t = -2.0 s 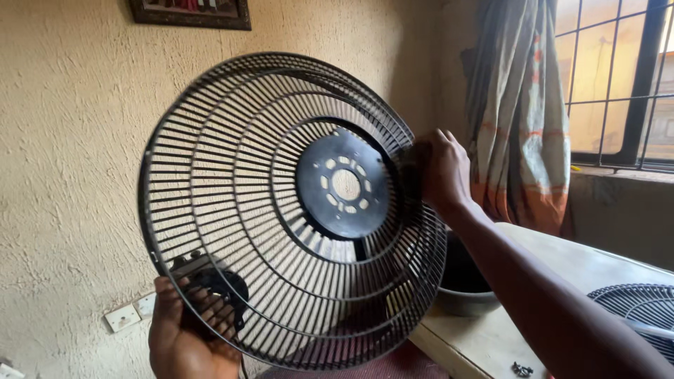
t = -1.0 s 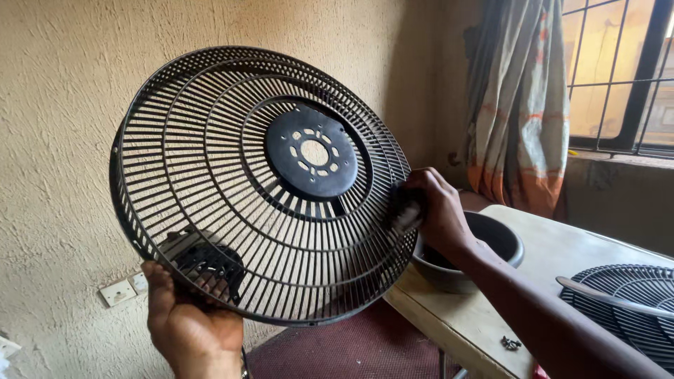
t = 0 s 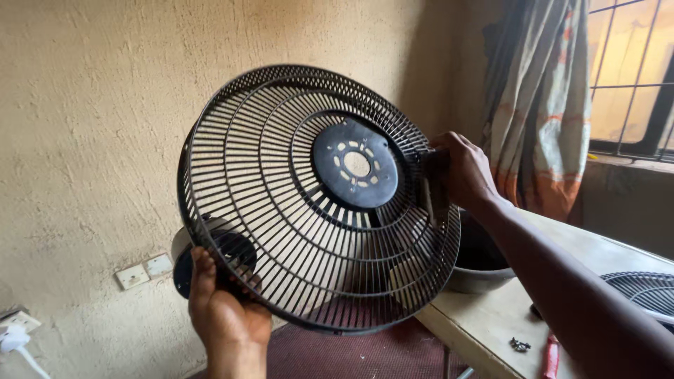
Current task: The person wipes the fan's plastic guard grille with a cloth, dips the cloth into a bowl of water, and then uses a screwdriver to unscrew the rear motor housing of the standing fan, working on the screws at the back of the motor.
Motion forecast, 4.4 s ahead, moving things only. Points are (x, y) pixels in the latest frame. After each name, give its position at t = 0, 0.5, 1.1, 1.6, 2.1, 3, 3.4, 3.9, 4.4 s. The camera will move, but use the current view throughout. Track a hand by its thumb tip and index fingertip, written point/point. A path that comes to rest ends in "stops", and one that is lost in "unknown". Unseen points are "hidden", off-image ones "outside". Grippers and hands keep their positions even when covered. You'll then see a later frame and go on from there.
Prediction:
black fan guard grille with perforated hub plate: (320, 198) (348, 167) (615, 183) outside outside outside outside stops
grey cleaning cloth: (433, 179) (541, 165) outside outside outside outside outside (480, 213) (460, 257)
left hand: (209, 267)/(206, 246) (207, 199)/(230, 209) (449, 162)/(445, 166) outside/(666, 326) outside outside/(602, 345) (584, 252)/(555, 245) (462, 229)/(450, 222) (443, 251)/(436, 238)
right hand: (435, 166)/(432, 144) (532, 145)/(520, 152) outside outside outside outside outside (486, 192)/(487, 191) (456, 226)/(459, 222)

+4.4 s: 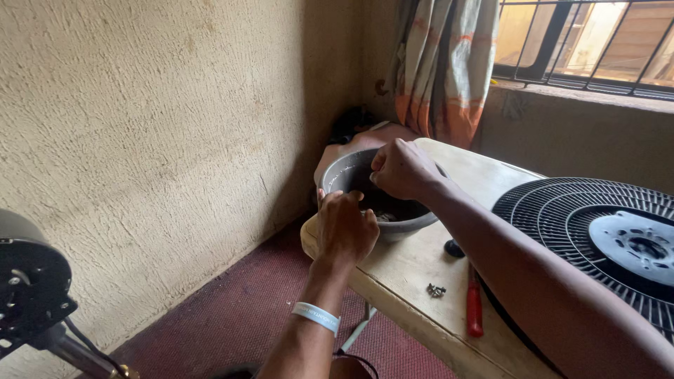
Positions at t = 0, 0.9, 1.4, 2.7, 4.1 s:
red-handled screwdriver: (473, 295) (464, 282) (459, 275) (226, 233) (81, 326)
left hand: (367, 210)/(359, 195) (485, 307)/(473, 298) (481, 303)/(467, 311) (54, 326)/(59, 305) outside
right hand: (377, 179)/(380, 174) (468, 257)/(474, 261) (470, 257)/(488, 280) (200, 258)/(207, 253) outside/(41, 347)

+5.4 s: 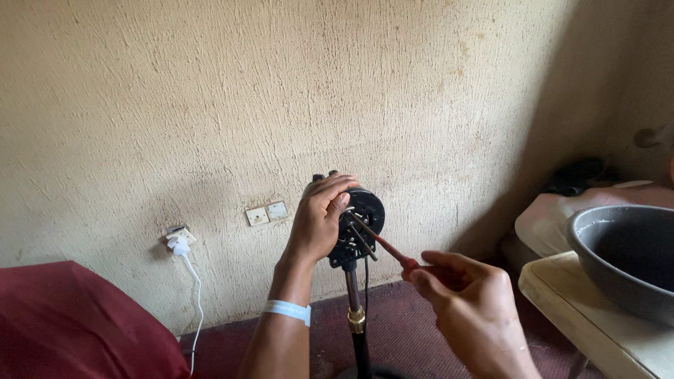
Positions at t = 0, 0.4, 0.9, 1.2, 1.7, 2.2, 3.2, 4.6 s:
red-handled screwdriver: (406, 263) (403, 264) (411, 256) (409, 262) (421, 253) (420, 250) (416, 257) (421, 259)
left hand: (348, 194)/(356, 184) (347, 194)/(356, 184) (352, 191)/(360, 182) (354, 193)/(361, 181) (355, 193)/(360, 183) (352, 212)/(363, 208) (354, 219)/(362, 213) (354, 220)/(363, 213)
right hand: (419, 275)/(415, 267) (409, 277)/(409, 267) (423, 274)/(414, 255) (419, 266)/(418, 256) (434, 271)/(426, 261) (437, 261)/(433, 259) (434, 264)/(433, 270) (428, 268)/(432, 252)

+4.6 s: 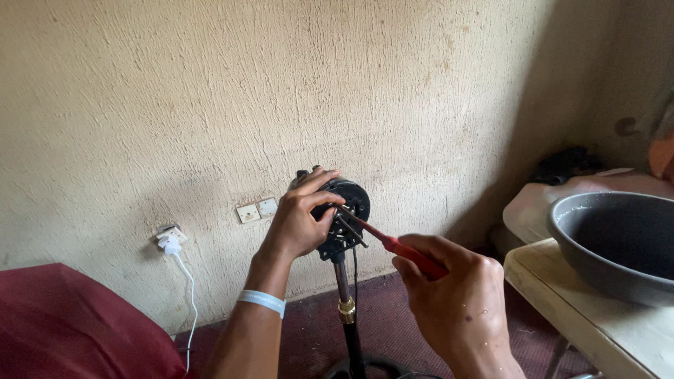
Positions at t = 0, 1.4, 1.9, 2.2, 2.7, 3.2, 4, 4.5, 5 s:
right hand: (397, 253)/(403, 237) (408, 257)/(414, 246) (402, 244)/(414, 236) (407, 245)/(412, 235) (399, 248)/(408, 229) (411, 246)/(417, 257) (419, 243)/(421, 258) (406, 247)/(411, 236) (405, 245)/(412, 236)

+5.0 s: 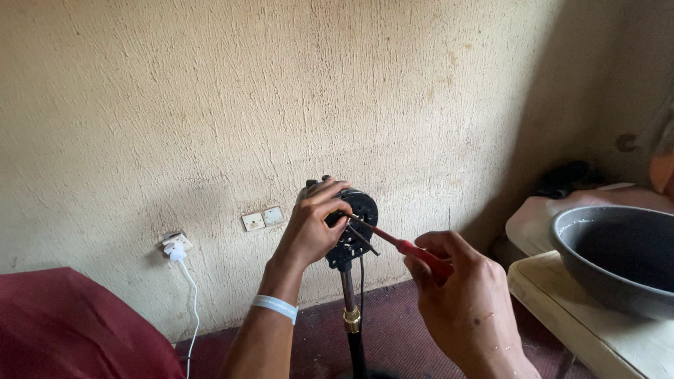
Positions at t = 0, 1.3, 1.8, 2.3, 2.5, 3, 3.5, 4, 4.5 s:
red-handled screwdriver: (404, 246) (405, 245) (416, 244) (540, 243) (637, 258) outside outside outside outside
left hand: (347, 221)/(349, 220) (348, 220)/(352, 219) (350, 215)/(351, 214) (431, 206)/(435, 199) (476, 210)/(481, 203) (653, 328)/(649, 322) (663, 365)/(663, 356) (662, 364)/(654, 351) (606, 324)/(605, 317)
right hand: (413, 256)/(419, 247) (413, 257)/(410, 239) (427, 258)/(424, 241) (557, 257)/(556, 245) (659, 269)/(660, 256) outside outside outside outside

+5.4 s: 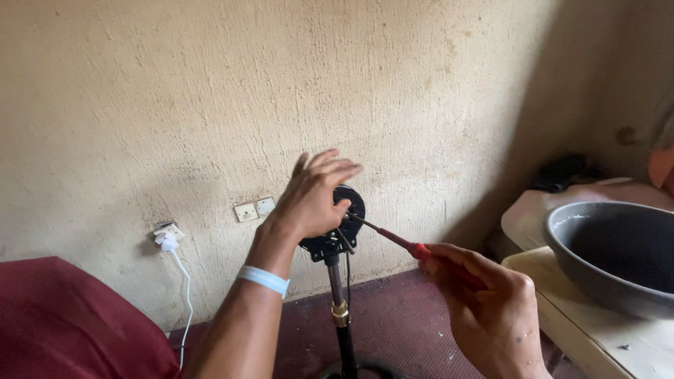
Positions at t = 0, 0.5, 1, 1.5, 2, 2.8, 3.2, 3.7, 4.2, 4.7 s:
red-handled screwdriver: (418, 251) (411, 255) (408, 256) (405, 257) (403, 261) (400, 258) (402, 258) (402, 256) (403, 258) (410, 258)
left hand: (346, 202)/(362, 168) (348, 208)/(356, 189) (348, 208)/(357, 190) (349, 209)/(358, 189) (349, 209)/(359, 192) (350, 208)/(359, 191) (350, 207)/(359, 192) (350, 208)/(360, 192) (348, 207)/(358, 191) (342, 206)/(362, 179)
right hand: (431, 266)/(428, 244) (422, 272)/(420, 253) (420, 271)/(419, 254) (414, 276)/(412, 252) (407, 272)/(411, 256) (400, 265)/(408, 263) (402, 266)/(412, 242) (415, 263)/(424, 288) (412, 277)/(406, 252) (429, 260)/(426, 251)

